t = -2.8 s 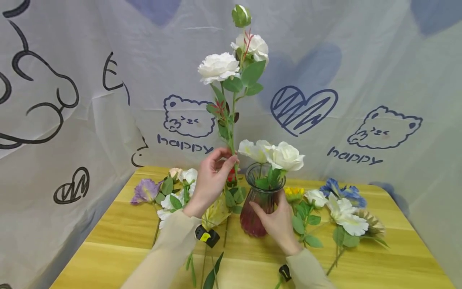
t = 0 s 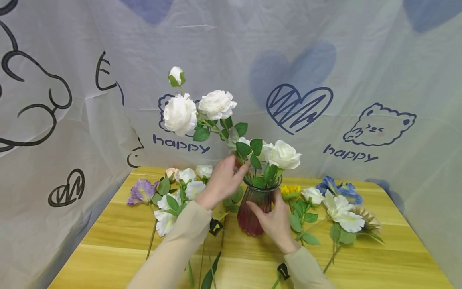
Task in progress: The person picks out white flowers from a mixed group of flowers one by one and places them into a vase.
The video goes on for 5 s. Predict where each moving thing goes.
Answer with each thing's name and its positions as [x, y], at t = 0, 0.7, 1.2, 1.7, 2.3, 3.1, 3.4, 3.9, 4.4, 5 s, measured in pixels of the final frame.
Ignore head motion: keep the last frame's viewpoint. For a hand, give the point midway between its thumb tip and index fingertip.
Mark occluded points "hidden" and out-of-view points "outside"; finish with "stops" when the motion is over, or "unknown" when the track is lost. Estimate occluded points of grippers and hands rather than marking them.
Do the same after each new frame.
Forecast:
white rose spray with two blooms and a bud: [213, 124] [222, 117] [235, 125] [232, 133] [235, 133] [243, 139] [249, 145] [244, 145] [250, 142] [253, 142]
left hand: [245, 166] [244, 167] [246, 168] [239, 157] [242, 153] [249, 164] [249, 167] [244, 162] [248, 161] [232, 164]

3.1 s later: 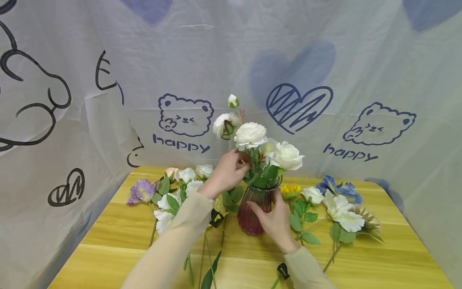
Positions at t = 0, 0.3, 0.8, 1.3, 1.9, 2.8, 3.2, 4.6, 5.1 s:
white rose spray with two blooms and a bud: [243, 139] [249, 144] [244, 144] [250, 142] stops
white iris with yellow markings: [193, 188] [193, 188] [193, 188] [193, 188] [193, 188] [193, 188] [193, 188] [193, 188] [201, 196]
left hand: [249, 163] [249, 167] [244, 162] [248, 160] [232, 164] [197, 201] [203, 219] stops

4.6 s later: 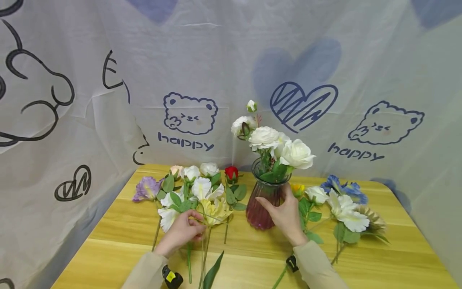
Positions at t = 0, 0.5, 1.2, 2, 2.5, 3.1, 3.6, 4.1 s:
white iris with yellow markings: [204, 190] [204, 190] [205, 191] [204, 192] [206, 194] [216, 201] [231, 210] [243, 215]
left hand: [205, 220] [205, 217] [209, 223] [210, 231] [210, 235] [206, 246] [209, 251] [212, 248]
right hand: [262, 186] [262, 186] [266, 203] [222, 220] [222, 210] [227, 193] [239, 190] [261, 194]

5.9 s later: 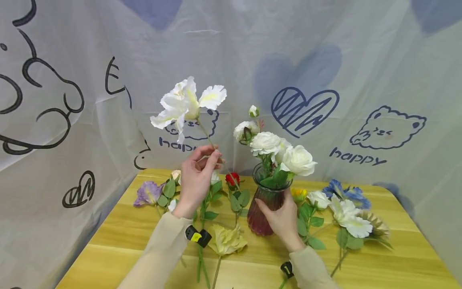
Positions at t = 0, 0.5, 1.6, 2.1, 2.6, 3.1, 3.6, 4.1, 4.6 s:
white iris with yellow markings: [186, 107] [183, 89] [244, 119] [271, 120] [285, 114] [281, 134] [280, 148] [282, 166] [279, 168]
left hand: [218, 151] [224, 134] [252, 157] [259, 158] [265, 150] [266, 163] [262, 174] stops

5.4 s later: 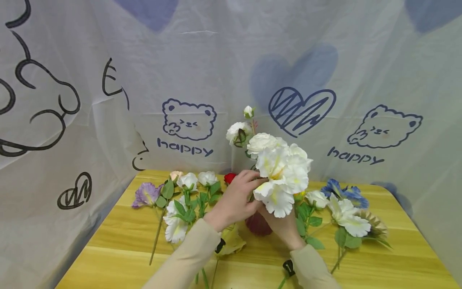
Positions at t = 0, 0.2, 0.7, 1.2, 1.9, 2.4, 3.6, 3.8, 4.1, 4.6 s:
left hand: [263, 185] [254, 180] [227, 181] [193, 193] [191, 220] [198, 226] [194, 222] [194, 219] stops
right hand: [259, 195] [257, 194] [259, 188] stops

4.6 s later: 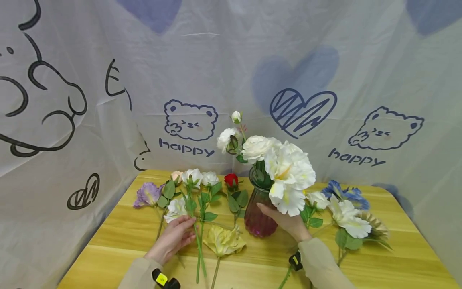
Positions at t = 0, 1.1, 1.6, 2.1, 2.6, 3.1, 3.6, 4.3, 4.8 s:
single white rose with leafy stem: [191, 179] [176, 141] [176, 120] [170, 86] [140, 58] [170, 55] [242, 73] [262, 87] [243, 68]
left hand: [196, 216] [196, 201] [201, 187] [212, 164] [213, 146] [234, 144] [252, 157] [257, 164] [255, 156]

